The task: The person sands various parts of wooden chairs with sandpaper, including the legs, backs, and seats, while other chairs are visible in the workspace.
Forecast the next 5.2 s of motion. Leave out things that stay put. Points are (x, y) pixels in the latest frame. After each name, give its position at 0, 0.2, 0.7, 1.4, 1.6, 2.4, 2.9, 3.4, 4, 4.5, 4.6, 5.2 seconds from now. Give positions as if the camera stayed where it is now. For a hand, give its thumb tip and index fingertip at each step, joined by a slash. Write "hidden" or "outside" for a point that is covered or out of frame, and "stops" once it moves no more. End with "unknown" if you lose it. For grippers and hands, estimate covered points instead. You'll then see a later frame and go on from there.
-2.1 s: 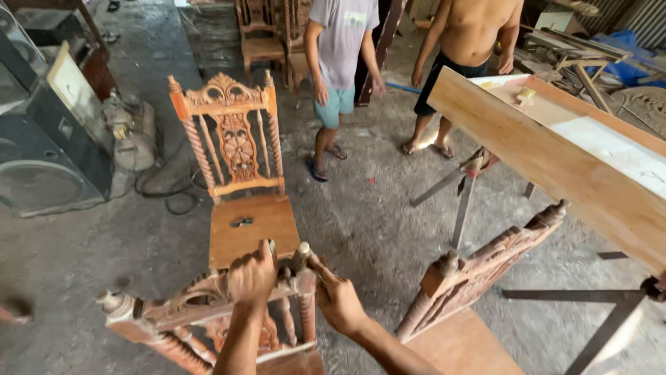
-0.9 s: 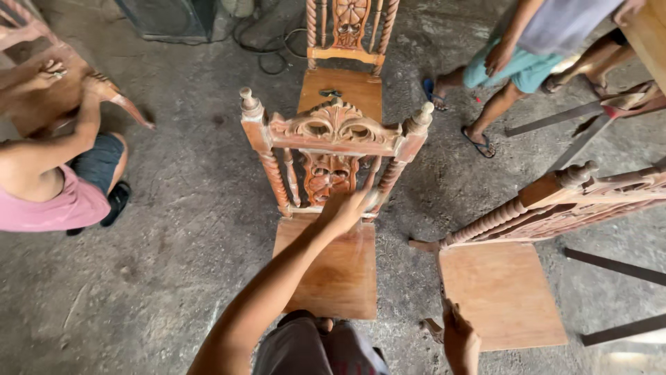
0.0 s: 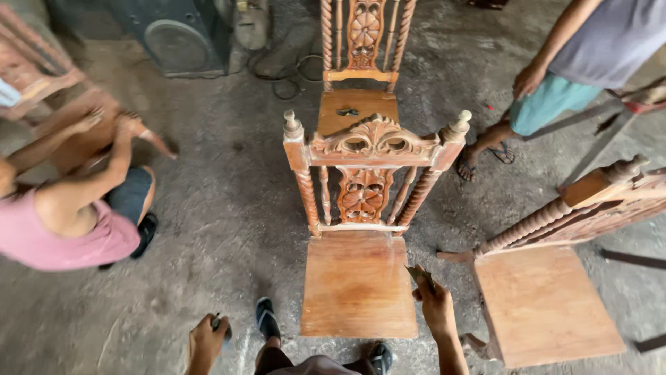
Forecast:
carved wooden chair with sanded finish: (359, 219) (359, 219) (359, 219) (374, 187) (382, 180) (354, 140) (378, 176) (381, 174) (378, 187) (379, 178) (378, 180) (383, 177)
folded yellow-backed sandpaper: (420, 277) (377, 261) (357, 193) (367, 115) (345, 120) (367, 201) (413, 128) (369, 133) (402, 101) (394, 133) (390, 125) (387, 120)
bunch of gray-green sandpaper pieces: (220, 326) (217, 275) (250, 166) (300, 120) (293, 117) (335, 70) (383, 94) hidden hidden hidden hidden hidden
left hand: (230, 315)/(220, 324) (222, 264)/(216, 268) (258, 159)/(263, 141) (314, 125)/(317, 100) (304, 115)/(314, 101) (360, 71)/(370, 50) (392, 97)/(406, 87) (397, 92)/(409, 87) (396, 95)/(408, 93) (400, 91)/(412, 90) stops
right hand: (421, 278)/(420, 268) (376, 264)/(378, 253) (352, 197)/(364, 186) (358, 129)/(368, 108) (334, 137)/(344, 112) (366, 202)/(373, 200) (399, 140)/(419, 133) (367, 144)/(381, 127) (389, 119)/(400, 103) (387, 130)/(393, 122) (385, 126)/(392, 122) (368, 135)/(377, 125)

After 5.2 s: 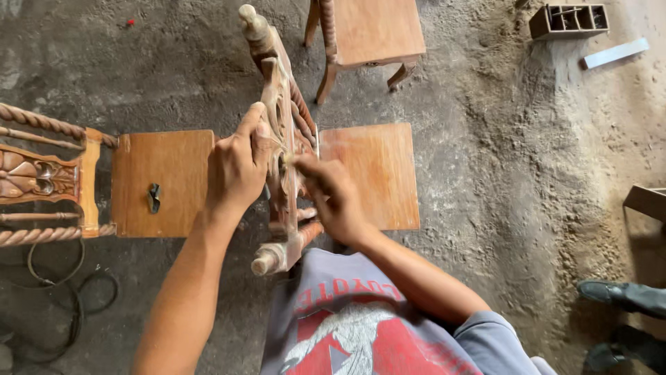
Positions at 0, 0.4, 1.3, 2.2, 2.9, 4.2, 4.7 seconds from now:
carved wooden chair with sanded finish: (312, 172) (314, 167) (315, 166) (310, 170) (315, 158) (319, 148) (312, 153)
folded yellow-backed sandpaper: (292, 162) (301, 180) (298, 105) (291, 125) (305, 102) (300, 96) (283, 92)
bunch of gray-green sandpaper pieces: hidden hidden hidden (260, 134) (256, 137) (249, 139) (244, 143)
left hand: (264, 125)/(258, 105) (266, 124)/(262, 102) (261, 128)/(254, 100) (273, 126)/(259, 90) (269, 125)/(257, 93) (263, 124)/(253, 93) (258, 127)/(247, 98)
right hand: (309, 198)/(299, 180) (306, 199)/(296, 181) (312, 130)/(304, 109) (301, 135)/(291, 121) (318, 96)/(306, 89) (308, 104)/(303, 92) (290, 111)/(285, 90)

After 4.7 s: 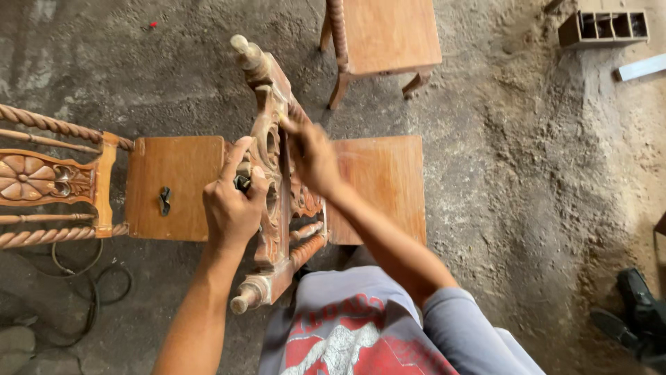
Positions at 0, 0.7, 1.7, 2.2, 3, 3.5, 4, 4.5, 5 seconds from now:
carved wooden chair with sanded finish: (312, 193) (301, 208) (266, 140) (286, 183) (289, 204) (259, 248) (231, 252) (284, 188) (329, 131)
folded yellow-backed sandpaper: (285, 122) (295, 256) (334, 217) (337, 269) (395, 253) (363, 301) (335, 311) (386, 253) (464, 181)
bunch of gray-green sandpaper pieces: (242, 183) (245, 185) (197, 97) (213, 178) (234, 289) (222, 306) (206, 312) (231, 282) (211, 218)
left hand: (258, 167)/(246, 138) (258, 173)/(244, 145) (213, 87)/(197, 57) (227, 215)/(228, 196) (234, 262)/(217, 243) (250, 287)/(221, 266) (231, 293)/(203, 273) (241, 257)/(218, 249) (210, 196)/(199, 188)
right hand: (293, 141)/(287, 121) (307, 273)/(299, 263) (335, 231)/(332, 216) (334, 273)/(338, 263) (406, 262)/(402, 242) (365, 306)/(361, 289) (338, 316)/(336, 303) (389, 257)/(386, 248) (470, 180)/(467, 176)

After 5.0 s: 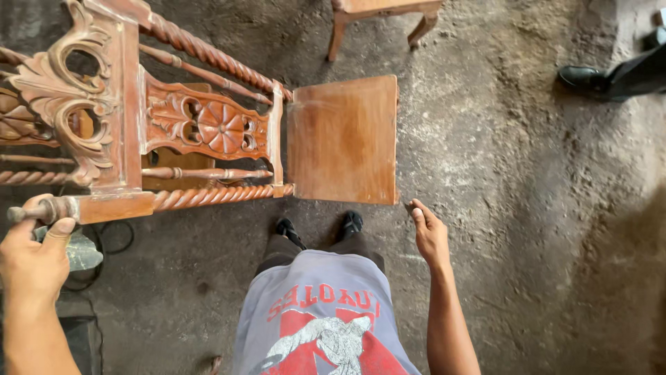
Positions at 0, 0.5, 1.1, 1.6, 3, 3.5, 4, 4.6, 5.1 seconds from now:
carved wooden chair with sanded finish: (255, 135) (270, 139) (236, 156) (223, 129) (130, 52) (112, 59) (106, 57) outside outside
folded yellow-backed sandpaper: (410, 208) (422, 171) (374, 135) hidden outside outside outside (255, 13) outside
bunch of gray-green sandpaper pieces: (75, 250) (48, 260) hidden hidden (208, 281) (210, 281) (190, 254) (210, 36) (228, 24)
left hand: (74, 222)/(58, 211) (89, 223)/(82, 218) (122, 220)/(118, 223) (157, 212)/(156, 219) (172, 270)/(192, 270) (176, 264)/(197, 262) (159, 241)/(174, 244) (226, 9)/outside outside
right hand: (415, 210)/(415, 201) (427, 172)/(428, 166) (374, 123)/(370, 131) (353, 102)/(345, 125) outside outside outside (268, 17)/(255, 22) outside

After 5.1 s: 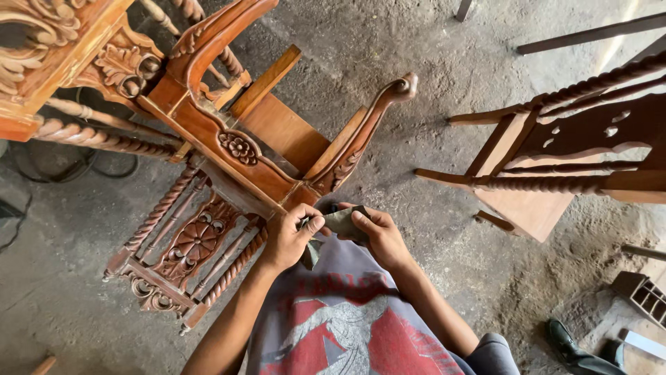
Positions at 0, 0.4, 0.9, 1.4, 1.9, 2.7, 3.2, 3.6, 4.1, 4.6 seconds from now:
carved wooden chair with sanded finish: (231, 177) (231, 177) (217, 174) (219, 177) (220, 180) (227, 172) (221, 169) (223, 170) (224, 165) (260, 158)
folded yellow-backed sandpaper: (343, 221) (334, 222) (322, 178) (322, 182) (321, 177) (321, 175) (330, 169) (329, 149) (324, 193) (359, 151)
bunch of gray-green sandpaper pieces: (309, 245) (296, 208) (283, 169) (281, 170) (280, 172) (281, 165) (278, 162) (277, 160) (275, 162) (312, 175)
left hand: (321, 218)/(322, 221) (299, 189)/(299, 188) (281, 141)/(278, 145) (276, 138)/(273, 142) (275, 139)/(272, 144) (271, 130)/(269, 136) (268, 130)/(265, 135) (271, 133)/(268, 139) (271, 133)/(267, 136) (314, 158)/(306, 163)
right hand: (357, 213)/(340, 208) (336, 226)/(328, 208) (321, 198)/(312, 175) (321, 203)/(315, 181) (323, 195)/(313, 176) (329, 198)/(319, 177) (325, 193)/(319, 173) (332, 169)/(327, 150) (332, 207)/(329, 188) (344, 166)/(356, 147)

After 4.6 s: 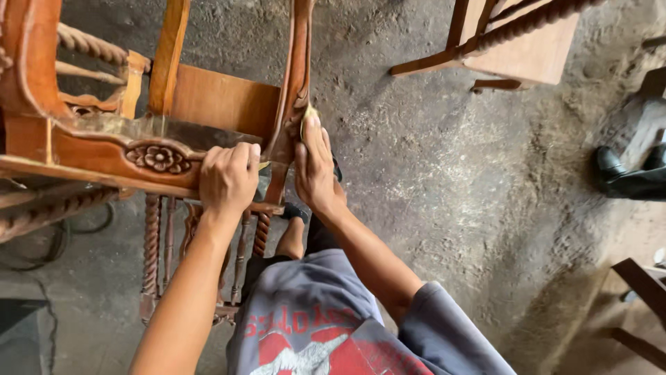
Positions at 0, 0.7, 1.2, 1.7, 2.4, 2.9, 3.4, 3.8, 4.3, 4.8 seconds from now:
carved wooden chair with sanded finish: (177, 172) (193, 168) (189, 151) (194, 158) (189, 160) (190, 167) (183, 166) (175, 165) (174, 179) (194, 139)
folded yellow-backed sandpaper: (309, 118) (314, 93) (296, 154) (311, 130) (305, 149) (312, 120) (309, 64) (303, 43) (333, 70) (312, 85)
bunch of gray-green sandpaper pieces: (261, 167) (264, 186) (266, 172) (267, 164) (264, 183) (266, 175) (265, 173) (260, 170) (256, 209) (290, 174)
left hand: (255, 146)/(250, 155) (261, 151)/(250, 165) (262, 137)/(251, 149) (263, 141)/(253, 154) (261, 146)/(251, 159) (263, 147)/(252, 162) (259, 150)/(252, 164) (254, 149)/(246, 164) (251, 171)/(248, 174) (276, 148)/(277, 126)
right hand: (298, 143)/(305, 114) (306, 136)/(317, 108) (294, 178)/(296, 154) (302, 159)/(313, 131) (305, 176)/(307, 149) (310, 137)/(316, 110) (303, 91)/(314, 59) (297, 73)/(309, 46) (337, 93)/(337, 69) (319, 105)/(317, 86)

